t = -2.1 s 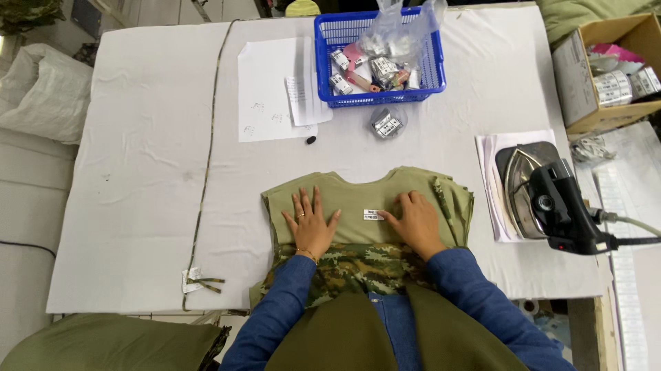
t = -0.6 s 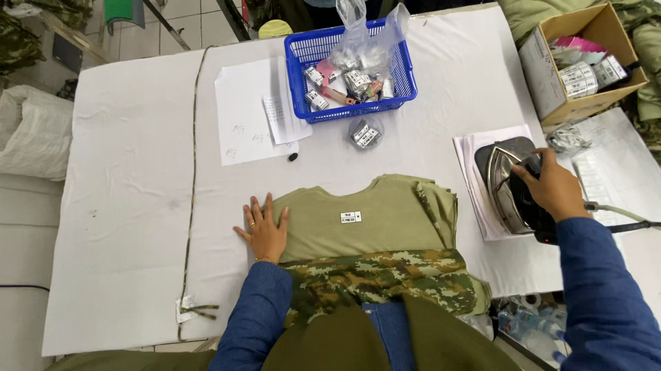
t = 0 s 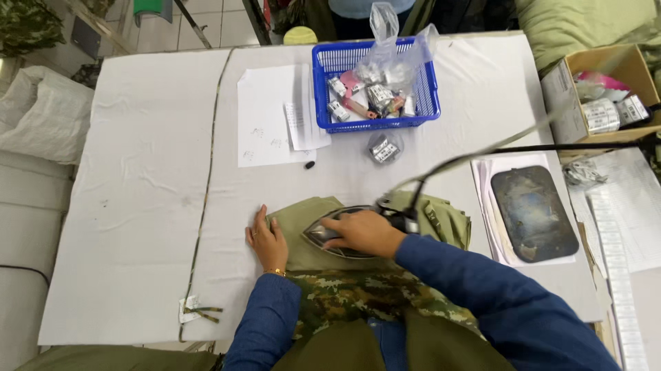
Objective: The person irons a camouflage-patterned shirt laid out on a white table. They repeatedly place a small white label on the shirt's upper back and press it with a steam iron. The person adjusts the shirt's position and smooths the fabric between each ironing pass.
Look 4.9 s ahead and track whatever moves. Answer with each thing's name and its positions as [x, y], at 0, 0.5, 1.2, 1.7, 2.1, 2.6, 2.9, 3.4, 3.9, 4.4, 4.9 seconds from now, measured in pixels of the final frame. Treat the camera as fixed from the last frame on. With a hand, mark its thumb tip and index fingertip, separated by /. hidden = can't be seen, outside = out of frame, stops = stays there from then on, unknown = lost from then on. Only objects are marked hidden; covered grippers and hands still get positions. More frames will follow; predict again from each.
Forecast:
black steam iron: [359, 231] [531, 220] [541, 224] stops
green and camouflage shirt panel: hidden hidden [372, 293] [378, 295] [376, 295] [372, 291] [377, 260] [373, 256] [368, 255] stops
small white label: hidden hidden hidden hidden hidden hidden hidden hidden hidden [395, 162] [371, 235]
left hand: [273, 221]/[264, 208] [277, 221]/[265, 208] [374, 294]/[363, 291] [364, 297]/[366, 287] [353, 299]/[363, 296] [307, 285]/[300, 278] [306, 212]/[300, 217] [307, 212]/[297, 217] [348, 229]/[335, 205] [340, 227]/[321, 204] [342, 231]/[312, 211]
right hand: [327, 248]/[323, 224] [522, 191]/[538, 195] [379, 286]/[389, 293] [388, 303]/[396, 293] [394, 299]/[389, 296] [467, 293]/[445, 275] [440, 216]/[444, 209] [435, 207]/[438, 205] [385, 155]/[388, 145] [390, 165]/[401, 154] [383, 237]/[397, 227]

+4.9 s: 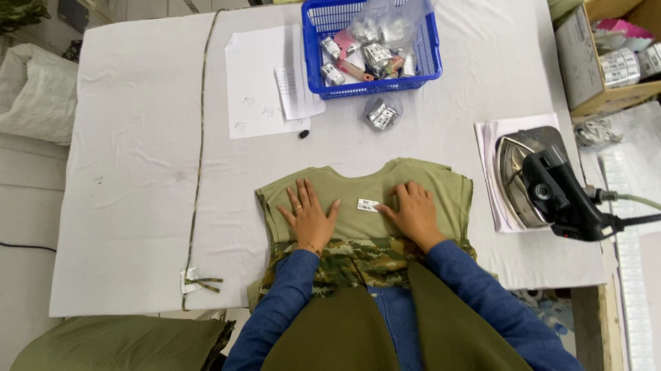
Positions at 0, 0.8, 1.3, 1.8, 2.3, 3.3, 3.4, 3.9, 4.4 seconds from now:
black steam iron: [545, 188] [545, 188] [540, 186] [391, 199] [518, 187] [549, 192] stops
green and camouflage shirt panel: hidden hidden hidden hidden hidden [372, 257] [374, 257] [374, 254] [374, 225]
left hand: [338, 201]/[307, 182] [352, 208]/[321, 177] [307, 193]/[289, 175] [279, 190]/[276, 177] [247, 205]/[247, 194] [367, 260]/[361, 262] [376, 269]/[368, 260] [324, 259]/[336, 244] [295, 182]/[293, 180]
right hand: [380, 207]/[395, 196] [374, 205]/[390, 192] [532, 155]/[548, 155] [352, 221]/[360, 203] [492, 161]/[510, 153] [377, 276]/[385, 266] [384, 258]/[389, 262] [420, 255]/[414, 250] [443, 177]/[445, 178]

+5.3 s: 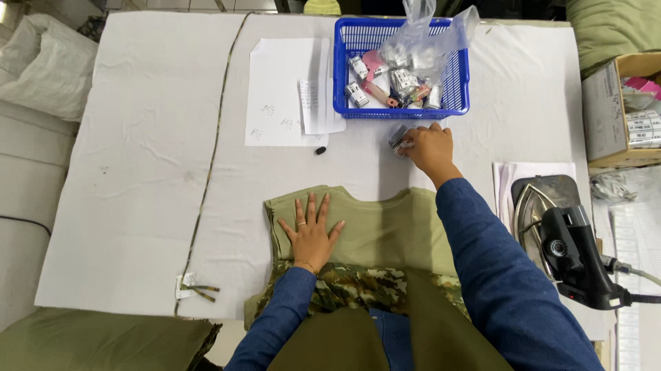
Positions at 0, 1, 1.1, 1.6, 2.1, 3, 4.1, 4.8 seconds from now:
black steam iron: [560, 242] [560, 242] [560, 242] [560, 242] [560, 242] [561, 244] [567, 234] [576, 242]
small white label: [404, 145] [432, 221] [431, 221] [372, 232] stops
left hand: [342, 223]/[327, 197] [342, 229]/[327, 203] [342, 228]/[327, 202] [343, 228]/[328, 203] [358, 237]/[330, 200] [305, 212]/[289, 193] [291, 208]/[290, 197] [385, 301]/[374, 284]
right hand: [402, 152]/[407, 142] [428, 231]/[437, 216] [430, 227]/[434, 216] [370, 239]/[379, 231] [381, 233]/[395, 226] [559, 204]/[575, 211] [552, 203]/[571, 208] [387, 278]/[400, 289]

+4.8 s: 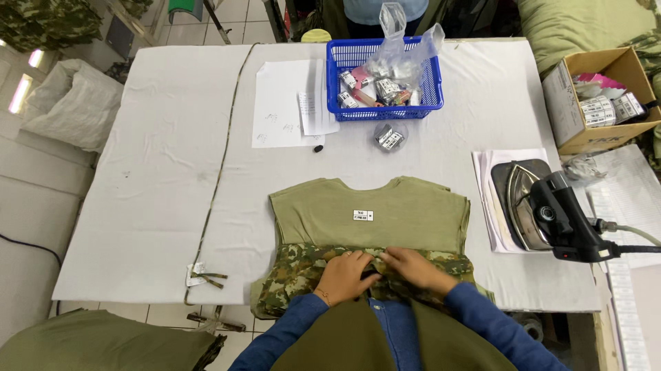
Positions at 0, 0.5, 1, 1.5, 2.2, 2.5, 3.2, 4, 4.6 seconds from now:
green and camouflage shirt panel: [376, 263] [373, 266] [379, 250] [372, 234] stops
small white label: hidden hidden hidden hidden hidden [391, 143] [371, 216] [364, 212] [363, 211]
left hand: [380, 276]/[370, 263] [328, 265]/[336, 267] [330, 268]/[321, 243] [306, 190]/[304, 191] [344, 207]/[339, 185] [344, 207]/[338, 185] [346, 209]/[329, 186] [357, 214]/[329, 186] [312, 195]/[296, 179]
right hand: [381, 255]/[394, 265] [425, 271]/[410, 257] [447, 251]/[440, 241] [440, 193]/[441, 188] [392, 144]/[396, 137] [391, 149]/[394, 141] [375, 217]/[392, 212] [370, 217]/[389, 207] [543, 175]/[567, 187]

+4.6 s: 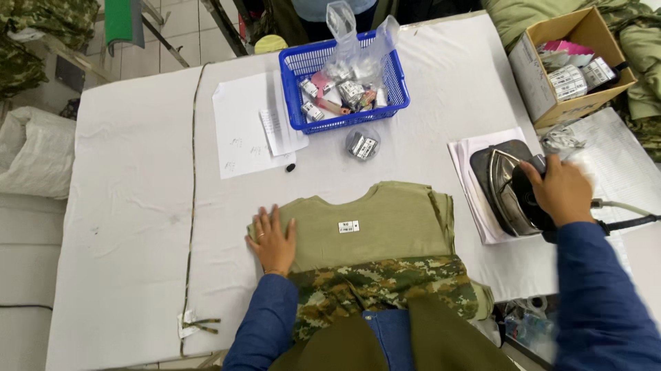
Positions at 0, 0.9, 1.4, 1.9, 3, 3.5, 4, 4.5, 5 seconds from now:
black steam iron: [529, 194] [389, 221] [516, 194] [525, 194] stops
green and camouflage shirt panel: hidden hidden hidden [370, 280] [353, 248] stops
small white label: hidden hidden hidden hidden hidden hidden [367, 144] [365, 231] [352, 231]
left hand: [293, 221]/[274, 205] [270, 223]/[264, 212] [276, 227]/[270, 215] [374, 297]/[364, 278] [277, 215]/[275, 221] [325, 226]/[315, 203] [324, 224]/[312, 202] [329, 228]/[314, 207] [342, 234]/[310, 207]
right hand: [523, 163]/[550, 170] [355, 233]/[361, 210] [500, 165]/[542, 146] [373, 282]/[381, 282] [409, 192]/[409, 188] [391, 158]/[395, 146] [368, 148]/[373, 140] [366, 235]/[384, 226] [361, 232]/[380, 222]

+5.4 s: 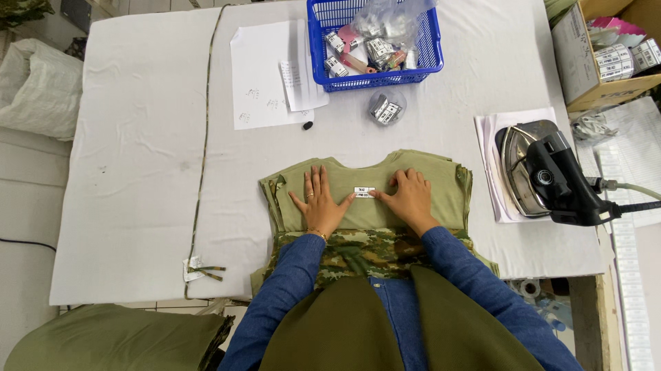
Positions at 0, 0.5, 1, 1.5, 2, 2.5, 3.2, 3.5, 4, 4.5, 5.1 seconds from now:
black steam iron: [549, 175] [549, 175] [545, 172] [383, 180] [533, 175] [552, 178] stops
green and camouflage shirt panel: hidden hidden hidden hidden hidden hidden [376, 251] [374, 252] [380, 247] [375, 214] [368, 212]
left hand: [353, 195]/[324, 168] [352, 194]/[324, 168] [277, 175]/[258, 165] [255, 164]/[247, 156] [238, 191]/[233, 182] [345, 221]/[343, 214] [369, 256]/[365, 256] [368, 254]/[364, 251] [336, 247]/[340, 246] [300, 175]/[303, 167] [349, 191]/[338, 171]
right hand: [372, 194]/[394, 187] [372, 193]/[394, 187] [547, 141]/[572, 148] [348, 201]/[362, 178] [514, 146]/[537, 153] [377, 269]/[379, 255] [380, 252]/[389, 254] [376, 255]/[383, 248] [428, 240]/[423, 236] [457, 183]/[450, 168] [399, 127]/[400, 121]

